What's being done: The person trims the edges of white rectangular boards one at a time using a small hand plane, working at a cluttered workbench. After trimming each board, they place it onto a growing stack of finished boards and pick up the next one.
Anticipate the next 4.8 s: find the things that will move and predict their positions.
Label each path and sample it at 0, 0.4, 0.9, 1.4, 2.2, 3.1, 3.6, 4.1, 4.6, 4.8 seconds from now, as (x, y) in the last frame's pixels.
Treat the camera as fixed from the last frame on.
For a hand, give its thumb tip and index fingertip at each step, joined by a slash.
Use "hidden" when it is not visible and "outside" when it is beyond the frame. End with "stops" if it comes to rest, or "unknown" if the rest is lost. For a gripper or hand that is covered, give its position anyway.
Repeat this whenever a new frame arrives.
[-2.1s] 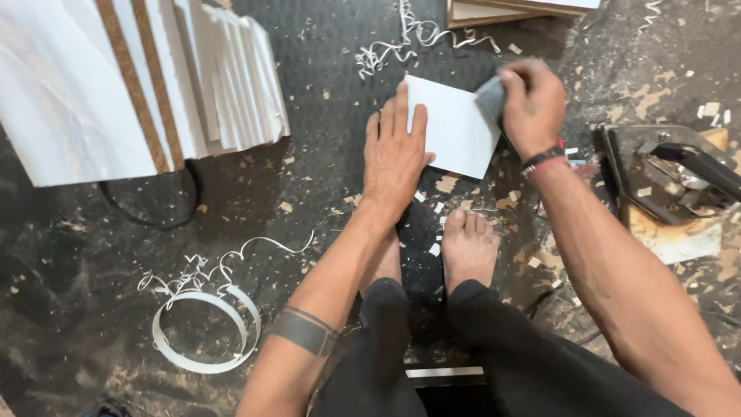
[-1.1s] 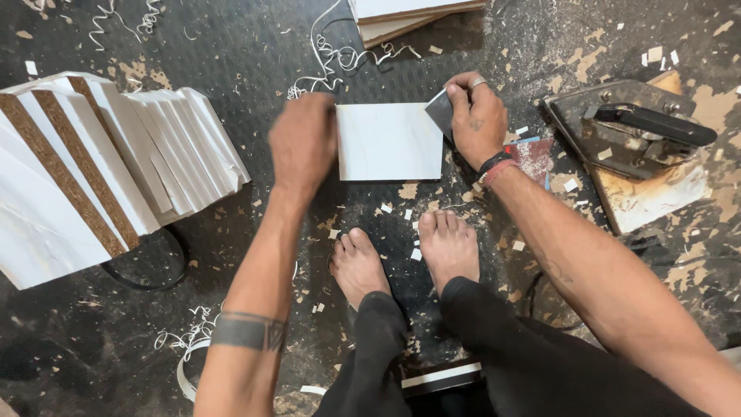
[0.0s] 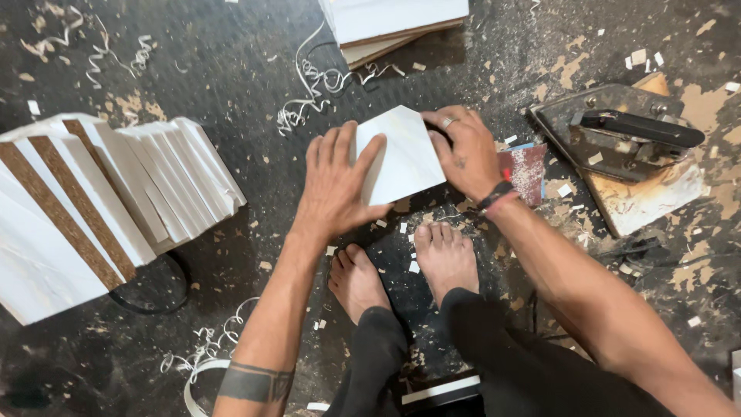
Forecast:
white marble-patterned board: (394, 156) (417, 178) (478, 220) (470, 242) (438, 249) (425, 236) (426, 222) (418, 216) (416, 215) (411, 205)
flat steel plane blade: (440, 132) (409, 151) stops
clothes iron with black handle: (614, 131) (593, 129) (600, 163) (567, 161) (565, 198) (562, 193) (551, 175) (541, 172) (523, 176) (520, 182)
left hand: (388, 207)/(379, 134) (410, 231)/(400, 157) (456, 276)/(481, 200) (452, 333)/(479, 226) (437, 337)/(455, 232) (444, 268)/(449, 217) (450, 294)/(444, 209) (444, 291)/(440, 207) (440, 273)/(439, 202) (434, 269)/(432, 194)
right hand: (435, 128)/(428, 115) (603, 109)/(623, 108) (726, 128)/(684, 169) (695, 141)/(635, 176) (676, 151)/(643, 203) (665, 135)/(643, 188) (653, 107)/(627, 167) (645, 104)/(615, 169) (627, 114)/(602, 175) (619, 121)/(599, 177)

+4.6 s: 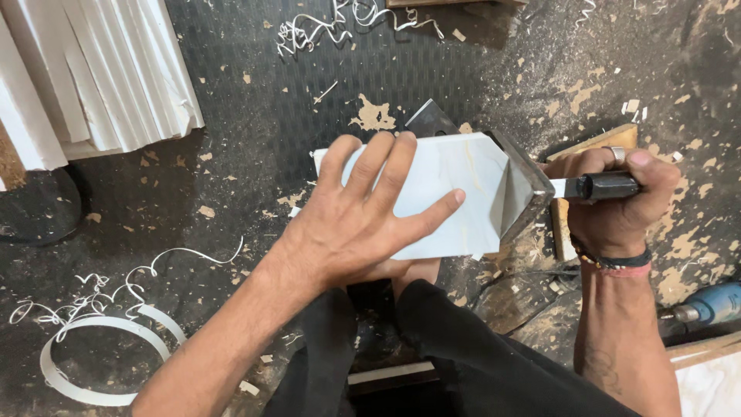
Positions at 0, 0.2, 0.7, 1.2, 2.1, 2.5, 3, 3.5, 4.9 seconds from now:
white marble-patterned board: (421, 197) (421, 185) (451, 190) (496, 204) (572, 230) (555, 236) (581, 209) outside outside
white board with faint gold veining: outside outside outside outside outside outside outside outside (356, 129)
flat steel plane blade: (431, 120) (431, 120) (431, 120) (431, 120) (431, 120) (431, 120) (431, 120) (431, 120) (464, 149)
clothes iron with black handle: (542, 186) (539, 191) (590, 162) (623, 184) stops
left hand: (423, 263)/(461, 191) (418, 258)/(455, 180) (423, 258)/(454, 185) (429, 261)/(475, 192) (444, 279)/(486, 205) (444, 276)/(486, 212) (435, 243)/(487, 180) (417, 177)/(444, 120) (380, 158)/(369, 73)
right hand: (646, 154)/(591, 203) (638, 158)/(590, 205) (647, 143)/(635, 179) (582, 192)/(553, 113) (618, 151)/(517, 112) (587, 170)/(527, 129) (628, 128)/(512, 78) outside (451, 125)/(449, 115)

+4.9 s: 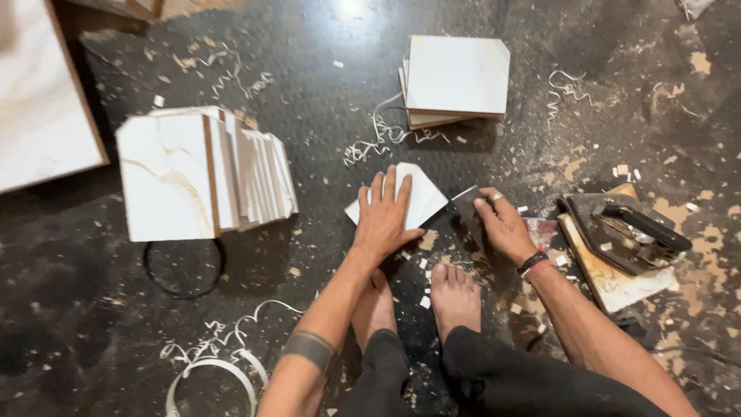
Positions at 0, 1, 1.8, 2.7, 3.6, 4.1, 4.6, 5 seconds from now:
flat steel plane blade: (471, 208) (448, 218) (435, 195) (435, 202) (421, 149) (441, 168) (468, 175) (468, 175)
clothes iron with black handle: (625, 232) (625, 232) (625, 232) (625, 232) (625, 232) (625, 232) (605, 225) (618, 219)
left hand: (422, 232)/(406, 172) (425, 240)/(403, 177) (414, 249)/(418, 185) (399, 223)/(361, 171) (396, 229)/(365, 172) (393, 231)/(387, 168) (402, 234)/(421, 175) (409, 249)/(418, 177)
right hand: (477, 202)/(476, 196) (462, 210)/(457, 199) (442, 180)/(437, 176) (450, 191)/(450, 183) (367, 146)/(367, 149) (468, 154)/(468, 146) (610, 200)/(633, 203) (654, 187)/(660, 192)

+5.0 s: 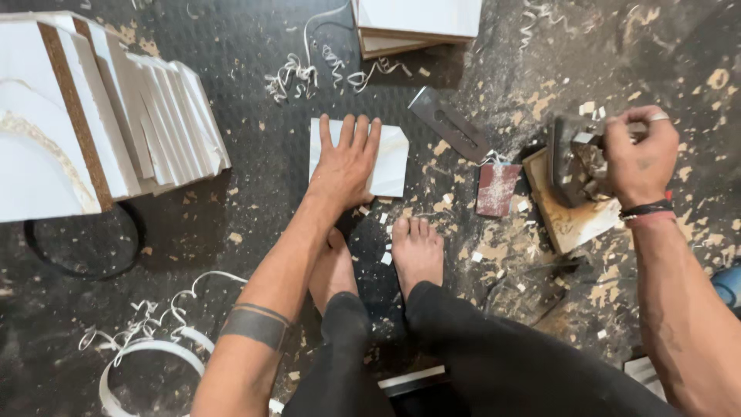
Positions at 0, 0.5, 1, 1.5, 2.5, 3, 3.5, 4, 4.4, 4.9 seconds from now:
white board with faint gold veining: (359, 159) (331, 163) (363, 170) (386, 190) (395, 230) (396, 207) (403, 229) (403, 230) (399, 232) (392, 235)
clothes iron with black handle: (579, 160) (490, 155) (466, 161) (466, 165) (458, 162) stops
left hand: (367, 200)/(374, 119) (346, 203)/(339, 122) (383, 217)/(359, 126) (409, 238)/(410, 145) (430, 273)/(427, 194) (424, 260)/(436, 173) (428, 282)/(443, 195) (431, 283)/(443, 195) (429, 278)/(438, 198) (416, 281)/(426, 203)
right hand: (615, 126)/(619, 130) (561, 128)/(554, 137) (528, 127)/(505, 146) (525, 132)/(500, 151) (542, 122)/(511, 137) (549, 130)/(517, 143) stops

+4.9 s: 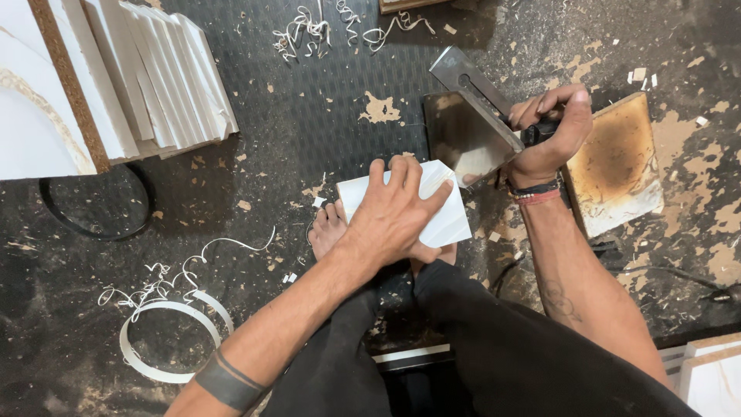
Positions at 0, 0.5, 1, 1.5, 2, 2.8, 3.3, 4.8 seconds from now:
white board with faint gold veining: (405, 210) (409, 202) (433, 209) (408, 216) (387, 203) (428, 143) (410, 148) (410, 151)
clothes iron with black handle: (479, 134) (480, 135) (483, 132) (477, 137) (608, 143) (640, 144) stops
left hand: (427, 258)/(443, 177) (441, 254)/(451, 168) (465, 272)/(475, 173) (441, 261)/(443, 184) (407, 253)/(415, 170) (422, 204)/(425, 103) (427, 208)/(419, 108) (429, 208)/(438, 118)
right hand: (589, 95)/(547, 109) (591, 93)/(548, 110) (591, 97)/(551, 110) (585, 89)/(543, 106) (731, 98)/(686, 125) (468, 123)/(436, 80) (441, 92)/(417, 91) (452, 108)/(458, 89)

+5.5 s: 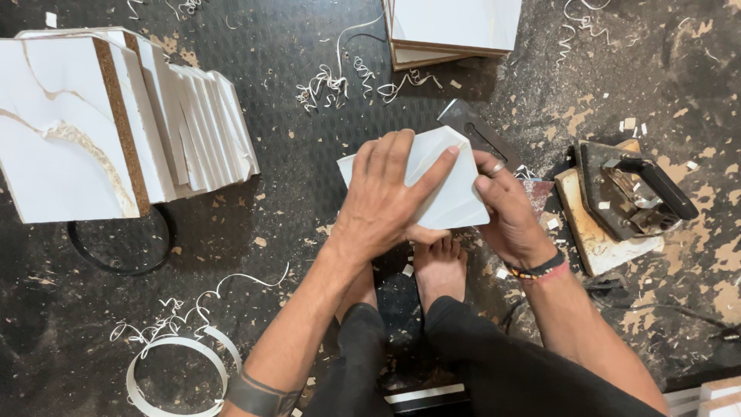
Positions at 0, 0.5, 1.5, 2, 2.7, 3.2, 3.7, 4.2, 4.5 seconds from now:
white board with faint gold veining: (423, 182) (480, 10) outside outside outside outside hidden hidden hidden
white board with bold gold veining: (64, 130) (64, 130) (87, 116) (344, 135) (379, 159) (382, 157) (380, 156) (385, 173) (387, 172)
flat steel plane blade: (475, 129) (475, 129) (464, 131) (462, 129) (460, 198) (444, 192) (434, 160) (436, 184) (426, 161)
left hand: (440, 239)/(454, 149) (423, 174)/(424, 119) (176, 112)/(0, 54) (373, 177)/(338, 93) (406, 190)/(380, 122) (408, 192)/(381, 122) (409, 192)/(384, 123) (403, 211)/(406, 144) (404, 208)/(407, 144)
right hand: (480, 178)/(459, 156) (546, 26)/(544, 2) (463, 142)/(487, 115) (460, 136)/(476, 117) (457, 171)/(458, 161) (443, 166)/(452, 152) (432, 141)/(442, 144) (439, 166)/(441, 162) (432, 142)/(432, 139)

